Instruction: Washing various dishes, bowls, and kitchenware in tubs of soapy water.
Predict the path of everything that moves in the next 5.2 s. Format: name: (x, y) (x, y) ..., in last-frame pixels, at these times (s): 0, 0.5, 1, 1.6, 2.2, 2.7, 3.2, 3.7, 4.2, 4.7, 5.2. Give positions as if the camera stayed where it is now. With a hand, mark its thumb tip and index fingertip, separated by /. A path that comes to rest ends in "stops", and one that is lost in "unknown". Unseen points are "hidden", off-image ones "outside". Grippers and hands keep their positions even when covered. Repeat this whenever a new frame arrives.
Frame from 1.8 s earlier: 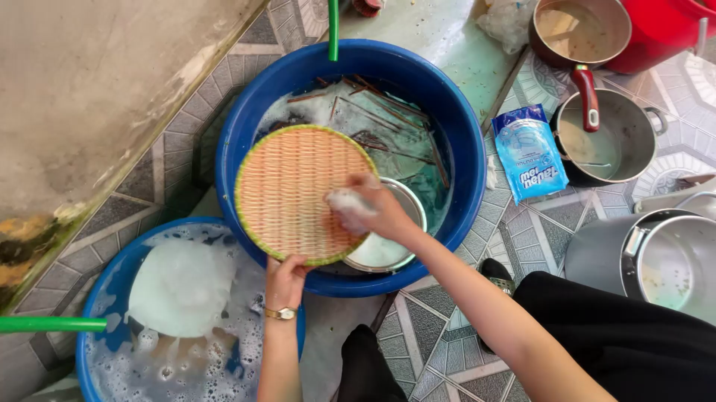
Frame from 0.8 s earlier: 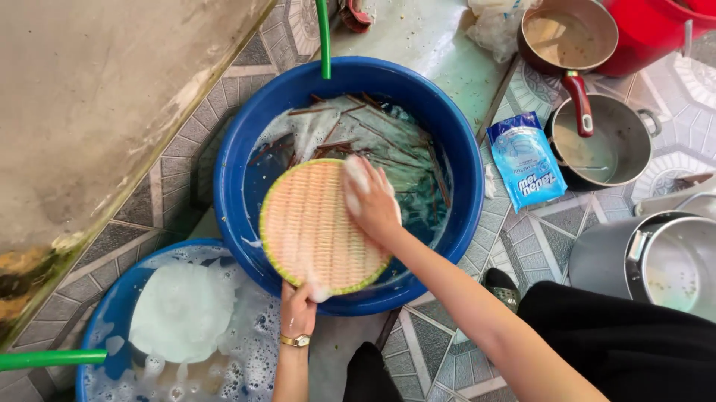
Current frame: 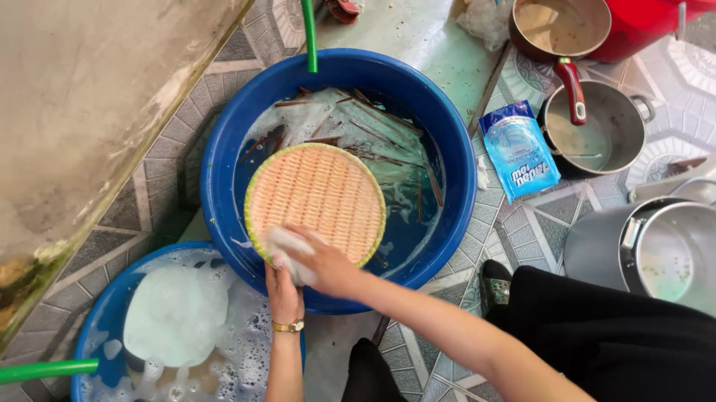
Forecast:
round woven-pattern tray with white underside: (315, 210) (297, 205) (308, 176) (304, 190) (315, 212) (306, 211) (293, 215) (284, 225) (289, 231) (282, 211) (313, 209)
red soapy scrubbing cloth: (291, 252) (298, 263) (365, 202) (309, 227) (312, 248) (306, 239) (292, 242) (280, 241) (309, 161) (349, 190) (291, 213)
left hand: (278, 259)/(279, 241) (271, 256)/(266, 240) (269, 213)/(252, 185) (286, 233)/(282, 215) (315, 270)/(293, 232) (314, 273)/(287, 234) (298, 280)/(271, 243) (296, 291)/(269, 254) (298, 308)/(276, 274) (283, 281)/(272, 253) (311, 259)/(299, 228)
right hand: (294, 272)/(281, 246) (298, 270)/(293, 235) (350, 202)/(349, 191) (303, 227)/(297, 216) (300, 255)/(290, 240) (295, 238)/(277, 209) (292, 259)/(270, 217) (268, 255)/(253, 225) (303, 142)/(309, 140) (342, 178)/(344, 177) (281, 217)/(277, 186)

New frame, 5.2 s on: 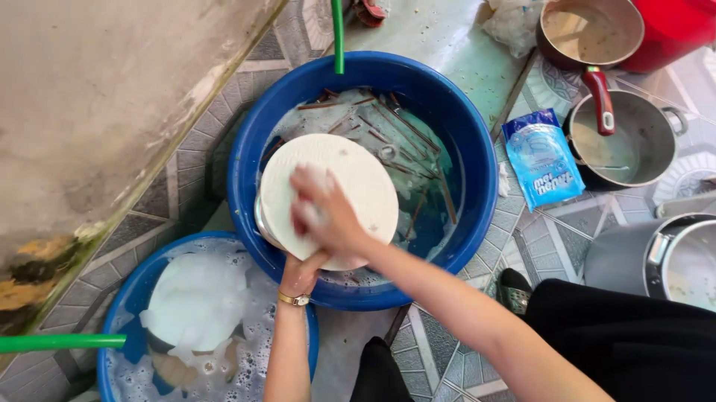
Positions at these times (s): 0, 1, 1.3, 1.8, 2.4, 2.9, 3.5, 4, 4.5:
round woven-pattern tray with white underside: (329, 202) (275, 209) (260, 216) (289, 217) (213, 277) (201, 321) (237, 317) stops
red soapy scrubbing cloth: (307, 207) (321, 198) (320, 208) (321, 175) (342, 248) (350, 241) (381, 232) (356, 216) (385, 247)
steel bowl of soap suds: (268, 221) (268, 221) (268, 221) (268, 221) (268, 221) (268, 221) (268, 221) (336, 196) (401, 212)
left hand: (326, 252)/(315, 220) (303, 259)/(284, 239) (305, 265)/(289, 249) (320, 272)/(300, 250) (187, 340)/(113, 344) (241, 335)/(231, 314) (262, 251)/(258, 241) (321, 231)/(296, 226) (315, 195)/(308, 195)
right hand: (296, 210)/(292, 180) (321, 182)/(324, 159) (316, 197)/(319, 175) (310, 169)/(319, 149) (345, 230)/(335, 223) (349, 226)/(340, 224) (386, 215)/(380, 210) (352, 201)/(347, 196) (380, 244)/(380, 242)

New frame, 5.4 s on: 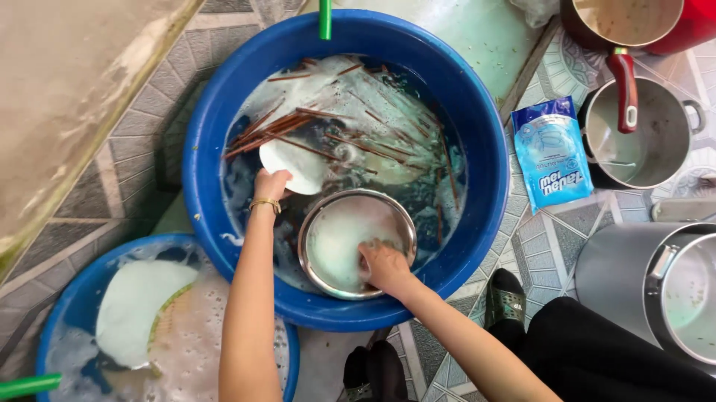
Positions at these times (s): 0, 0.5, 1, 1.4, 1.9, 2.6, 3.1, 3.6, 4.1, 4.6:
red soapy scrubbing cloth: (367, 261) (347, 252) (317, 238) (362, 208) (353, 242) (344, 187) (342, 237) (411, 170) (340, 235) (329, 234)
steel bowl of soap suds: (357, 243) (354, 235) (417, 219) stops
small white plate: (293, 165) (224, 210) (310, 225) (337, 222) (336, 216) (354, 217) (337, 206) (350, 203) (338, 207) (336, 218)
left hand: (289, 171)/(287, 169) (210, 222)/(198, 214) (269, 234)/(283, 246) (297, 226)/(315, 223) (291, 214)/(318, 206) (307, 210)/(330, 206) (303, 195)/(323, 196) (325, 230)/(326, 215) (327, 245)/(323, 225) (327, 258)/(323, 236)
right hand: (363, 268)/(361, 251) (357, 255)/(346, 241) (319, 235)/(312, 221) (349, 229)/(343, 210) (341, 250)/(342, 237) (334, 205)/(332, 177) (353, 249)/(342, 236) (385, 178)/(400, 163) (334, 238)/(333, 211) (331, 237)/(334, 209)

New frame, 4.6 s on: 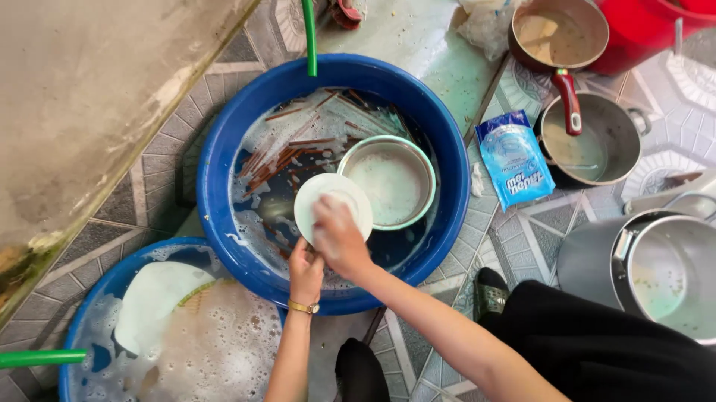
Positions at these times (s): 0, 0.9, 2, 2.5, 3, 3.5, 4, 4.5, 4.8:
red soapy scrubbing cloth: (324, 219) (337, 227) (318, 197) (296, 251) (341, 244) (365, 234) (374, 244) (364, 240) (354, 235)
small white plate: (332, 213) (312, 221) (325, 245) (263, 238) (186, 296) (186, 285) stops
left hand: (328, 249)/(324, 232) (308, 254)/(301, 238) (300, 265)/(304, 255) (256, 276)/(253, 264) (207, 326)/(195, 304) (285, 228)/(284, 219) (324, 197)/(311, 175) (305, 212)/(307, 215) (293, 218)/(290, 223)
right hand: (326, 222)/(327, 198) (326, 228)/(335, 202) (310, 194)/(309, 194) (298, 264)/(286, 258) (337, 235)/(331, 230) (369, 212)/(362, 213) (373, 224)/(367, 227) (363, 222)/(355, 224) (354, 223)/(344, 217)

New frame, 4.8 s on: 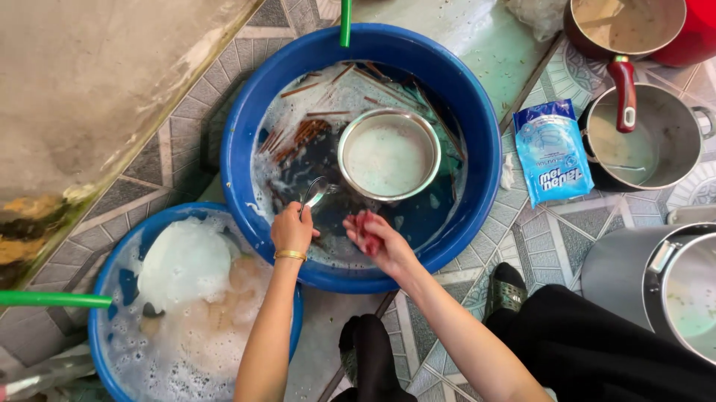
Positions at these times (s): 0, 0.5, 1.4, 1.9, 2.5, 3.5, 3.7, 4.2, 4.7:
red soapy scrubbing cloth: (367, 232) (364, 223) (348, 196) (374, 170) (386, 191) (364, 215) (369, 199) (353, 214) (375, 196)
steel bowl of soap suds: (388, 154) (388, 154) (388, 154) (389, 154) (400, 202) (318, 165) stops
metal spoon: (312, 195) (336, 198) (349, 217) (357, 208) (362, 211) (359, 228) (358, 229) (340, 247) (227, 285)
left hand: (307, 206)/(304, 210) (330, 207)/(321, 208) (351, 219)/(356, 243) (355, 223)/(359, 239) (355, 229)/(365, 235) (360, 232)/(366, 243) (357, 243)/(364, 254) (333, 271)/(340, 274) (230, 307)/(218, 299)
right hand: (368, 221)/(359, 212) (370, 209)/(365, 202) (339, 192)/(337, 182) (368, 163)/(364, 160) (389, 214)/(385, 186) (355, 221)/(348, 208) (361, 201)/(364, 190) (349, 211)/(353, 205) (368, 200)/(367, 196)

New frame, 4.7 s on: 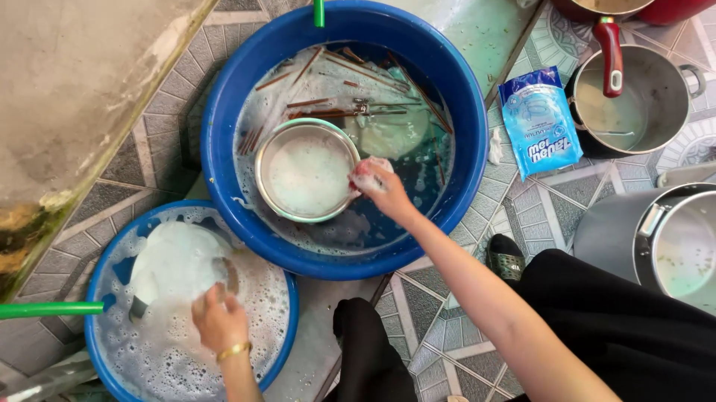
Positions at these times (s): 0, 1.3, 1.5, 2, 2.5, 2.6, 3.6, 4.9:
red soapy scrubbing cloth: (364, 176) (408, 177) (405, 175) (397, 172) (362, 176) (358, 175) (356, 124) (346, 220)
steel bowl of soap suds: (308, 170) (308, 170) (308, 170) (308, 170) (308, 170) (308, 170) (298, 131) (347, 195)
metal spoon: hidden hidden hidden (366, 167) (351, 173) (349, 171) (301, 147) (333, 188)
left hand: (230, 297)/(217, 290) (347, 190)/(344, 192) (359, 213)/(350, 201) (361, 175)/(356, 179) (354, 185)/(354, 190) (355, 185)/(356, 189) (298, 165)/(299, 174) (329, 212)/(332, 206)
right hand: (357, 181)/(355, 177) (400, 180)/(405, 172) (398, 176)/(401, 172) (405, 161)/(395, 155) (365, 165)/(362, 149) (359, 168)/(359, 158) (346, 119)/(345, 120) (349, 235)/(346, 228)

